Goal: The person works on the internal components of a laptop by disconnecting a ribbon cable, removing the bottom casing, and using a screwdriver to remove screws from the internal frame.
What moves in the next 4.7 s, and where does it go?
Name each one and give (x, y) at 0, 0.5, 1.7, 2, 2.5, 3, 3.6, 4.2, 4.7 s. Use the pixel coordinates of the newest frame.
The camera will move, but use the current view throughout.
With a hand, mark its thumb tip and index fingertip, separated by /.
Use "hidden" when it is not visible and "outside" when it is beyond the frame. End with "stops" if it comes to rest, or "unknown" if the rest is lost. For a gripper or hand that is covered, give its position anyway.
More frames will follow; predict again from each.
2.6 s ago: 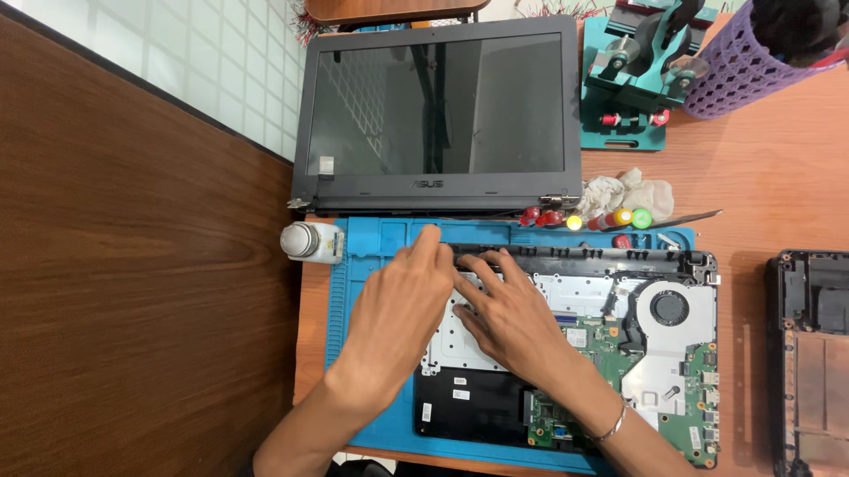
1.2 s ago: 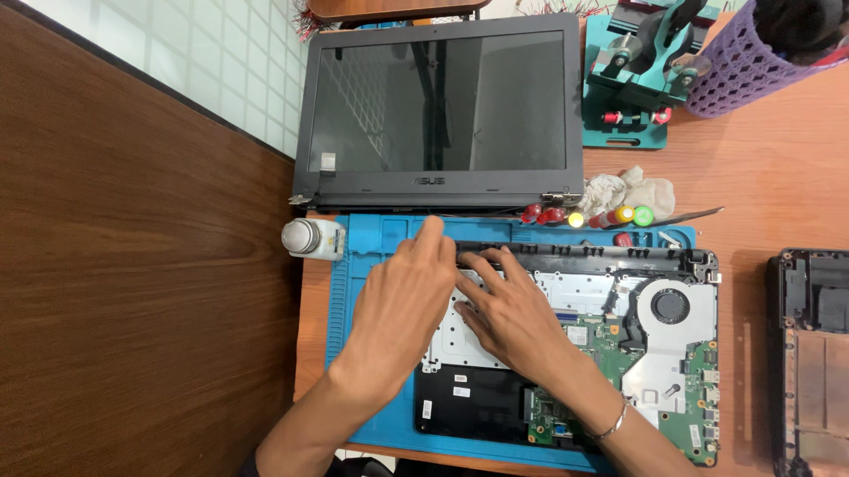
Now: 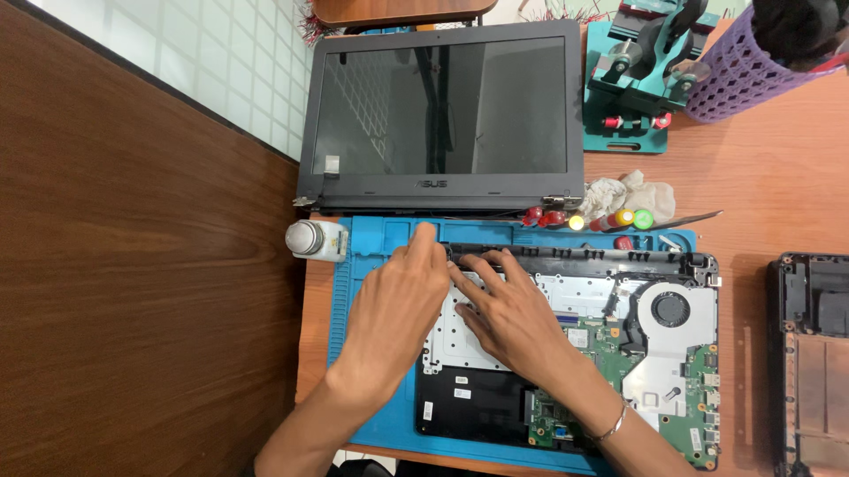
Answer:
yellow-green screwdriver: hidden hidden (364, 271) (365, 270) (361, 257) (357, 259) (354, 271) (380, 281) (381, 281)
left hand: (414, 272)/(415, 274) (420, 273)/(419, 275) (362, 262)/(355, 268) (367, 262)/(358, 267) (358, 252)/(353, 255) (350, 254)/(346, 257) (351, 261)/(345, 267) (374, 272)/(372, 275) (374, 272)/(370, 275)
right hand: (459, 309)/(452, 265) (460, 309)/(452, 265) (455, 303)/(449, 264) (455, 302)/(451, 266) (457, 290)/(455, 249) (457, 279)/(463, 242) (455, 282)/(462, 244) (440, 296)/(443, 276) (448, 283)/(448, 275)

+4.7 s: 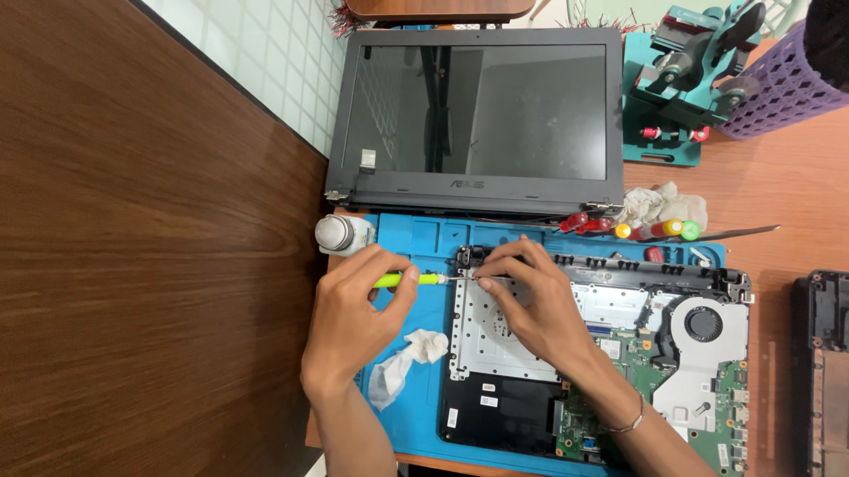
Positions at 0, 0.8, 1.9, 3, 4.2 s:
yellow-green screwdriver: (419, 278) (418, 280) (426, 259) (426, 259) hidden
left hand: (412, 269)/(408, 272) (430, 277)/(418, 274) (439, 254)/(421, 256) (438, 253)/(420, 255) (435, 273)/(441, 266)
right hand: (481, 284)/(481, 276) (481, 287)/(479, 272) (487, 291)/(480, 268) (484, 293)/(478, 269) (478, 297)/(462, 266)

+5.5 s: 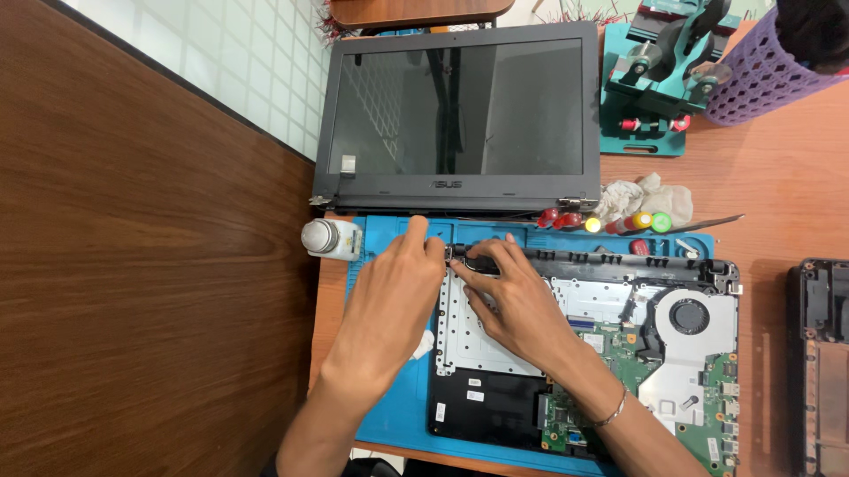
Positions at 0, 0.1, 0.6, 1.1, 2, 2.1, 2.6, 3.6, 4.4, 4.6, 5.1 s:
left hand: (413, 275)/(420, 263) (415, 278)/(424, 264) (425, 274)/(432, 263) (420, 278)/(427, 263) (422, 269)/(424, 265) (423, 272)/(429, 265) (431, 270)/(423, 268) (433, 271)/(438, 262) (421, 269)/(424, 263) (426, 265)/(427, 261) (430, 270)/(430, 259)

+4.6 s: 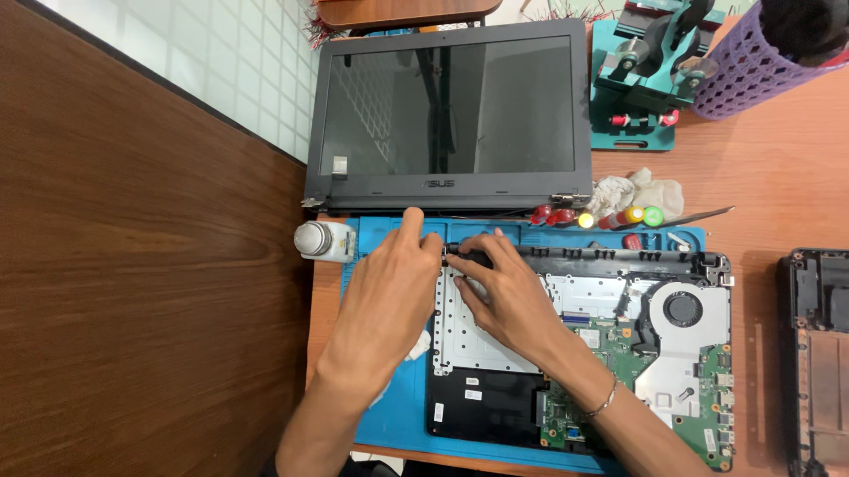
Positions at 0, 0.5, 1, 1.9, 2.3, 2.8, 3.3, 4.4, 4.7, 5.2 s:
left hand: (418, 265)/(418, 261) (422, 269)/(422, 259) (424, 263)/(419, 258) (421, 267)/(420, 258) (420, 271)/(419, 263) (430, 272)/(430, 268) (435, 272)/(433, 265) (428, 274)/(430, 262) (420, 267)/(423, 251) (415, 271)/(422, 252)
right hand: (459, 285)/(450, 259) (461, 288)/(447, 263) (461, 289)/(448, 266) (463, 292)/(451, 273) (463, 291)/(447, 264) (463, 294)/(451, 275) (463, 295)/(452, 276) (463, 293)/(450, 270) (463, 291)/(446, 264) (459, 287)/(445, 262)

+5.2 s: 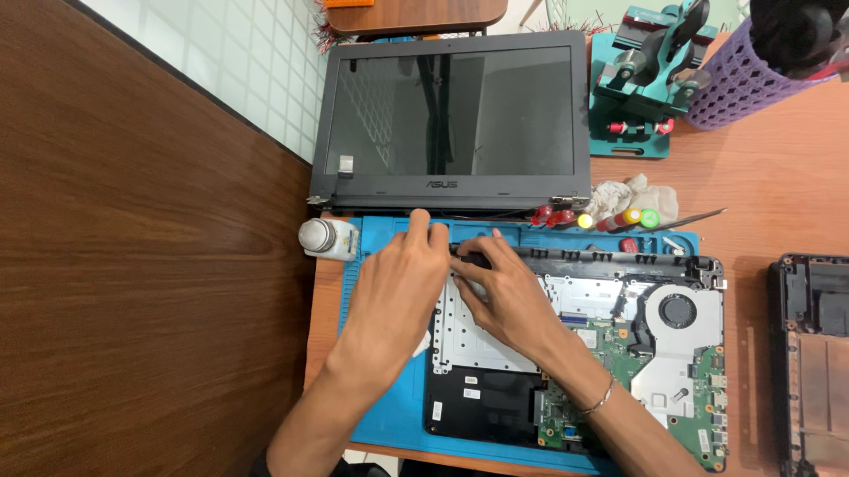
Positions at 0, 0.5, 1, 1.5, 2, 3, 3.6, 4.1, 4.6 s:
yellow-green screwdriver: hidden hidden hidden hidden hidden hidden (465, 277) (628, 295) hidden
left hand: (417, 267)/(425, 248) (416, 256)/(413, 250) (428, 246)/(413, 248) (427, 249)/(415, 248) (426, 267)/(432, 245) (409, 270)/(419, 249) (491, 285)/(471, 289) (621, 301)/(598, 304) (694, 297)/(693, 296)
right hand: (459, 285)/(446, 260) (460, 285)/(444, 257) (460, 282)/(446, 257) (460, 283)/(447, 260) (464, 288)/(450, 265) (471, 288)/(461, 264) (544, 316)/(540, 282) (671, 334)/(684, 304) (699, 330)/(721, 296)

